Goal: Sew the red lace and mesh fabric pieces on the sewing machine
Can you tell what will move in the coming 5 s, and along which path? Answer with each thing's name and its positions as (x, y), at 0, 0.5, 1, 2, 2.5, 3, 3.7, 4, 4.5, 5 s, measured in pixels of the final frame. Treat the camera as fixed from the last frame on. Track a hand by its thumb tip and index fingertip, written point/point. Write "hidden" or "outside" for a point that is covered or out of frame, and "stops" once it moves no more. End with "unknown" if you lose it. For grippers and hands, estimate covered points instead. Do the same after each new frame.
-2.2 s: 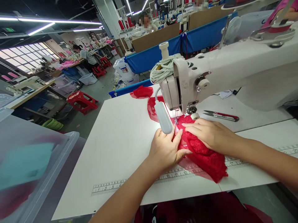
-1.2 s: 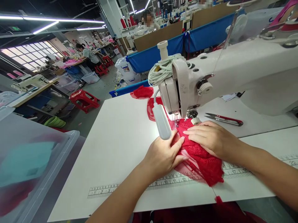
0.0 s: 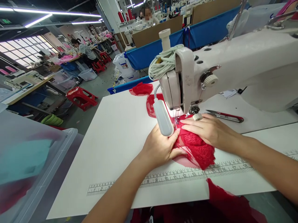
red lace and mesh piece: (194, 144) (193, 143) (191, 142) (192, 140) (191, 134) (190, 139) (193, 124) (192, 126) (193, 126) (191, 139)
left hand: (190, 154)/(180, 132) (192, 154)/(183, 130) (190, 156)/(180, 134) (178, 152)/(183, 157) (179, 143)/(180, 153) (176, 141)/(180, 145) (172, 130)/(175, 134) (180, 134)/(172, 134) (169, 135)/(173, 136) (174, 134)/(177, 137)
right hand: (195, 128)/(183, 128) (199, 132)/(192, 140) (202, 129)/(191, 135) (200, 131)/(189, 136) (204, 159)/(194, 146) (198, 135)/(194, 137) (204, 113)/(200, 116) (205, 112)/(200, 117) (207, 113)/(200, 119) (202, 133)/(187, 135)

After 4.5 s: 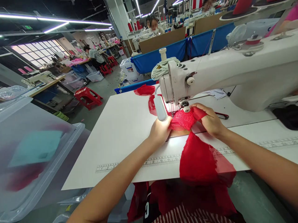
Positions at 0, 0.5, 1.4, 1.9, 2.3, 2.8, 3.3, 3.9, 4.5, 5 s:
red lace and mesh piece: (184, 119) (183, 130) (182, 132) (183, 131) (183, 130) (182, 128) (183, 128) (178, 119) stops
left hand: (166, 127)/(168, 128) (169, 126)/(172, 129) (168, 130)/(174, 125) (167, 129)/(174, 124) (167, 128)/(174, 123) (168, 129)/(174, 123) (168, 130)/(172, 134) (172, 127)/(173, 124) (171, 122)/(173, 126) (176, 124)/(169, 128)
right hand: (194, 107)/(189, 112) (193, 126)/(180, 127) (190, 123)/(184, 130) (191, 123)/(183, 128) (190, 122)/(184, 127) (191, 121)/(184, 126) (187, 124)/(186, 129) (183, 116)/(192, 124) (184, 113)/(189, 122) (185, 111)/(191, 121)

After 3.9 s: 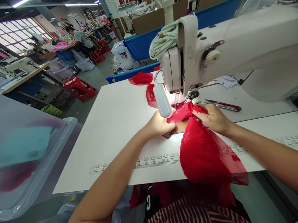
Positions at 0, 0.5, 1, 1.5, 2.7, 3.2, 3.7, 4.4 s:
left hand: (175, 122)/(177, 119) (174, 116)/(176, 121) (179, 119)/(172, 123) (174, 123)/(175, 128) (193, 148)/(179, 121) (189, 138)/(176, 117) (181, 125)/(176, 120) (174, 110)/(174, 120)
right hand: (190, 109)/(200, 119) (193, 106)/(197, 117) (195, 103)/(200, 115) (192, 125)/(192, 127) unknown

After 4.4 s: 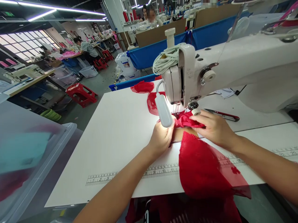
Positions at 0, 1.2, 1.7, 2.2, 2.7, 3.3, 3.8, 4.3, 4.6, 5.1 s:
red lace and mesh piece: (185, 120) (186, 122) (183, 119) (183, 120) (184, 120) (186, 120) (186, 127) (185, 126) stops
left hand: (175, 119)/(176, 129) (181, 127)/(186, 131) (177, 127)/(180, 123) (179, 126)/(177, 133) (177, 122)/(170, 130) (178, 130)/(176, 137) (191, 145)/(184, 140) (194, 154)/(183, 133) (193, 153)/(182, 133) (189, 145)/(179, 130)
right hand: (191, 124)/(188, 120) (188, 128)/(185, 124) (192, 122)/(190, 126) (189, 124)/(187, 125) (200, 121)/(193, 120) (189, 131)/(185, 129) (202, 129)/(193, 134) (200, 127)/(196, 134) (201, 127)/(194, 134) (201, 125)/(191, 129)

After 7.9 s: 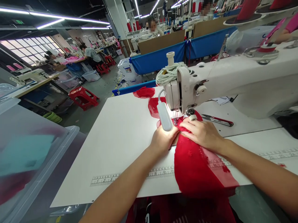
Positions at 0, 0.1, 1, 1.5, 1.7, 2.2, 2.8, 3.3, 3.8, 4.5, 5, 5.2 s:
red mesh fabric piece: (201, 166) (201, 166) (201, 165) (201, 164) (201, 163) (202, 163) (199, 161) (198, 162) (196, 161) (193, 163) (204, 159) (199, 158)
left hand: (176, 131)/(178, 134) (177, 134)/(178, 136) (191, 150)/(179, 129) (192, 149)/(179, 127) (192, 150)/(178, 128) (190, 149)/(177, 127) (166, 125)/(167, 118) (161, 137)/(156, 142) (177, 154)/(179, 150) (172, 153)/(173, 151) (179, 153)/(181, 148) (205, 163)/(196, 173)
right hand: (184, 129)/(182, 129) (186, 130)/(183, 131) (190, 127)/(185, 128) (189, 128)/(182, 129) (189, 128)/(182, 129) (190, 128)/(183, 128) (190, 127)/(182, 127) (197, 126)/(190, 129) (205, 170)/(202, 160) (209, 158)/(204, 154) (218, 159)/(214, 154) (207, 177)/(202, 177)

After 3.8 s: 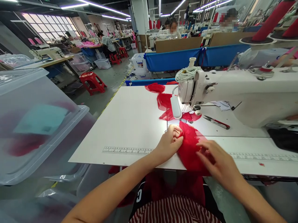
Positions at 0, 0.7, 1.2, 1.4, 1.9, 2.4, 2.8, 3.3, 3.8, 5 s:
red mesh fabric piece: (192, 147) (190, 148) (199, 146) (195, 144) (197, 138) (192, 144) (188, 150) (189, 152) (189, 151) (193, 151)
left hand: (179, 139)/(181, 136) (174, 138)/(174, 137) (182, 134)/(183, 132) (200, 143)/(192, 152) (209, 133)/(195, 133) (188, 149)/(180, 151) (197, 138)/(182, 143) (197, 142)/(182, 144) (199, 145)/(186, 145) (188, 135)/(187, 138)
right hand: (199, 153)/(197, 146) (204, 142)/(201, 140) (210, 145)/(207, 144) (200, 156)/(195, 155) (223, 134)/(189, 136) (206, 146)/(199, 140) (193, 151)/(191, 150) (195, 148)/(193, 152) (198, 148)/(196, 154) (188, 132)/(184, 136)

